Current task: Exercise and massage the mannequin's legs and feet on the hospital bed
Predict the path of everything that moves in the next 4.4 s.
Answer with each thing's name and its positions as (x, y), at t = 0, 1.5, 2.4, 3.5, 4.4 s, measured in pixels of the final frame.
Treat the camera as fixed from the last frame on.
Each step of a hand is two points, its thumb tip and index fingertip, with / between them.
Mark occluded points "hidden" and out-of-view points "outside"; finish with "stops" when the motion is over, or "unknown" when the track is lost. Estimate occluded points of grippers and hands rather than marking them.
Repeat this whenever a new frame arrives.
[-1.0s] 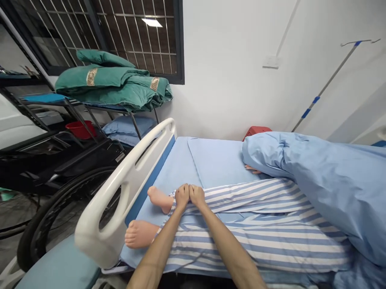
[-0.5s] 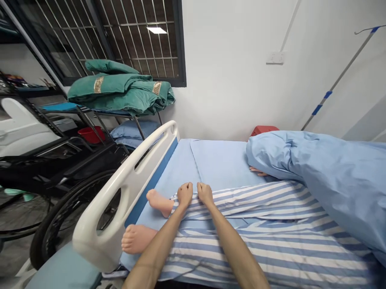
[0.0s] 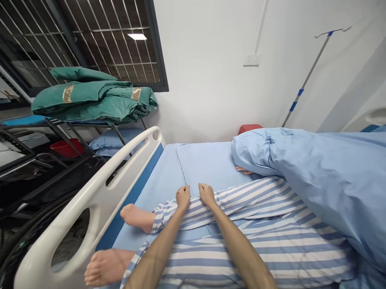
mannequin leg in striped pajamas: (214, 206) (220, 204) (224, 203) (219, 205) (211, 208)
right hand: (198, 182)/(198, 192) (239, 170)/(236, 176) (257, 166)/(253, 171) (262, 171)/(259, 176) (179, 191)/(181, 201)

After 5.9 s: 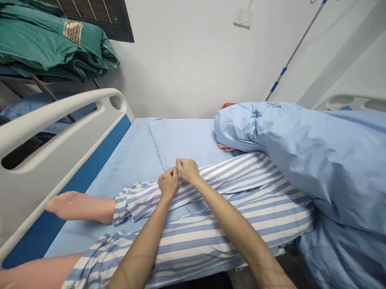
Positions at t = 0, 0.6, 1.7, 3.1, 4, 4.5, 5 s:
mannequin leg in striped pajamas: (190, 184) (190, 186) (198, 183) (210, 181) (206, 180) (207, 183) (194, 189)
left hand: (173, 168)/(174, 179) (190, 160)/(192, 170) (206, 157)/(207, 167) unknown
right hand: (178, 161)/(179, 170) (192, 156)/(190, 167) (217, 150)/(215, 157) (245, 142)/(239, 148) (252, 144)/(245, 148) (249, 146)/(244, 151) (246, 151)/(246, 154)

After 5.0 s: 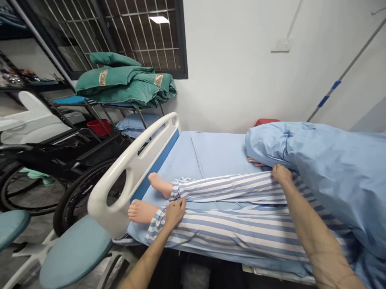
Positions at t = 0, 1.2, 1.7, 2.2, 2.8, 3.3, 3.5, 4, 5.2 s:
left hand: (184, 199)/(185, 205) (177, 198)/(182, 205) (179, 205)/(180, 206) (179, 204)/(181, 209) (183, 199)/(186, 204) (184, 202)/(187, 204) (185, 202)/(188, 206) (188, 201)/(190, 206) (200, 203)/(202, 212)
right hand: (275, 166)/(276, 169) (184, 200)/(182, 210) (181, 202)/(179, 208) (182, 203)/(180, 208) (186, 199)/(182, 206) (186, 200)/(185, 208) (188, 202)/(186, 209) (194, 199)/(189, 208) (210, 203)/(207, 211)

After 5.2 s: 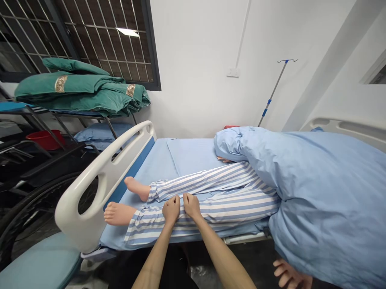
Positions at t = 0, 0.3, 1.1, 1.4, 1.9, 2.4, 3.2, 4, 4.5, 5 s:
mannequin leg in striped pajamas: (198, 214) (198, 211) (199, 212) (197, 212) (197, 213) (200, 212) (202, 212) (206, 211) stops
left hand: (177, 196)/(179, 203) (183, 189)/(186, 198) (190, 187)/(192, 197) (198, 190)/(199, 199) (199, 191)/(202, 199) (209, 188)/(210, 196) (217, 186)/(217, 195) (227, 185)/(229, 193) (232, 187)/(232, 195) (239, 188)/(241, 196)
right hand: (185, 193)/(183, 201) (190, 189)/(187, 199) (200, 187)/(200, 197) (202, 187)/(201, 195) (204, 193)/(203, 199) (215, 187)/(211, 195) (222, 187)/(219, 195) (232, 185)/(227, 191) (237, 187)/(234, 194) (241, 184)/(240, 190)

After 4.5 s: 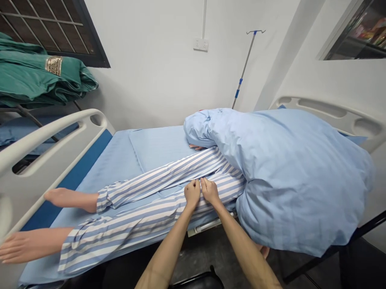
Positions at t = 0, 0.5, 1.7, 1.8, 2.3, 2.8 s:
mannequin leg in striped pajamas: (167, 214) (169, 213) (171, 211) (174, 209) (171, 211) (169, 212)
left hand: (197, 179)/(198, 187) (205, 178)/(207, 186) (216, 172)/(219, 178) (217, 172)/(220, 179) (190, 175)/(191, 186) (100, 213)/(104, 220)
right hand: (203, 179)/(201, 185) (207, 174)/(206, 181) (220, 169)/(217, 174) (221, 166)/(219, 172) (223, 167)/(222, 172) (222, 170)/(222, 174)

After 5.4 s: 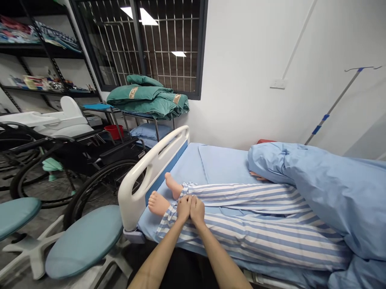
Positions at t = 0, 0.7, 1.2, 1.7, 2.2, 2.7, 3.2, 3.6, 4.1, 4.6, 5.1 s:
right hand: (194, 197)/(189, 203) (198, 198)/(195, 205) (204, 197)/(199, 203) (205, 199)/(202, 206) (209, 198)/(205, 205) (214, 198)/(209, 206) (217, 200)/(214, 206) (224, 202)/(220, 209) (223, 202)/(221, 209) (232, 202)/(227, 210) (229, 203)/(227, 211)

